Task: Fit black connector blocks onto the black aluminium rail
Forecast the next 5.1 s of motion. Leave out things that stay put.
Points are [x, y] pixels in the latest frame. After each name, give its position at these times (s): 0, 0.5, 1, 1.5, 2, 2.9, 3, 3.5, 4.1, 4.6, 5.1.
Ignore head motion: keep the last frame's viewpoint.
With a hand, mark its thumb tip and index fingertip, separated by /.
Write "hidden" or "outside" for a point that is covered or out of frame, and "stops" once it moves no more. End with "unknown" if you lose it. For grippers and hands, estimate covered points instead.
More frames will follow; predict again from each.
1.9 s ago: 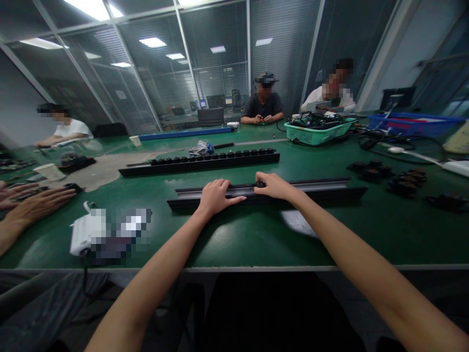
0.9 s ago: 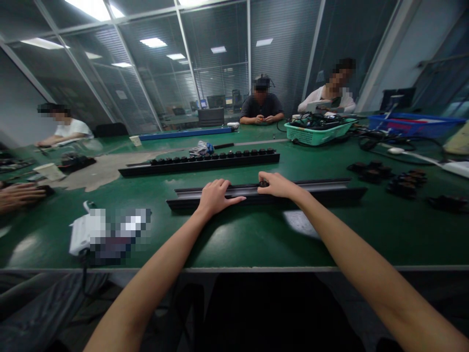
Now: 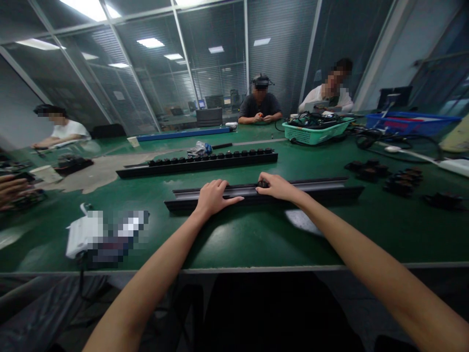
black connector block: [262, 184] [265, 184] [267, 184] [269, 183] [269, 183] [273, 183] [272, 183] [275, 183] [277, 182] [279, 182] [282, 182]
right hand: [257, 190]/[260, 186] [261, 189]/[262, 186] [262, 189]/[264, 185] [264, 189]/[265, 185] [265, 189]/[266, 185] [268, 189]/[269, 185] [268, 189]/[269, 185] [270, 188]/[271, 184] [272, 189]/[274, 185] [275, 189]/[276, 184] [277, 189]/[278, 184]

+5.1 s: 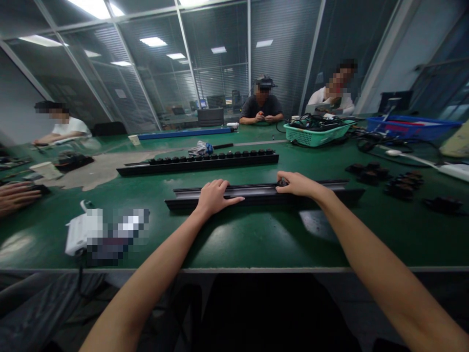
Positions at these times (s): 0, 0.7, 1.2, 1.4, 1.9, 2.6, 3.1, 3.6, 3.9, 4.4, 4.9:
black connector block: [283, 183] [284, 184] [285, 183] [287, 183] [289, 183] [291, 182] [293, 182] [295, 182] stops
right hand: [278, 190]/[279, 185] [277, 188]/[279, 185] [280, 188]/[280, 186] [282, 188]/[282, 185] [283, 188]/[283, 185] [286, 188]/[285, 185] [288, 188]/[288, 185] [289, 188]/[290, 185] [291, 188]/[291, 185] stops

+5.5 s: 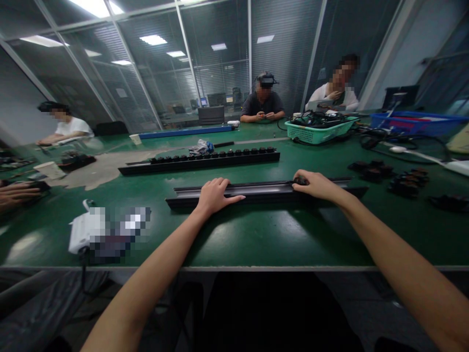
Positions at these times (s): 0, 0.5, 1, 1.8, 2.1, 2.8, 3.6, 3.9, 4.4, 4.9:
black connector block: [301, 181] [303, 180] [305, 181] [307, 180] [309, 180] [314, 180] [318, 179] [323, 178] stops
right hand: [293, 185]/[294, 183] [295, 185]/[296, 183] [297, 185]/[298, 183] [300, 185]/[300, 183] [300, 184]/[301, 183] [306, 184]/[307, 182] [310, 184]/[311, 182] [313, 184]/[314, 182] [316, 183]/[317, 181] [318, 183]/[319, 181]

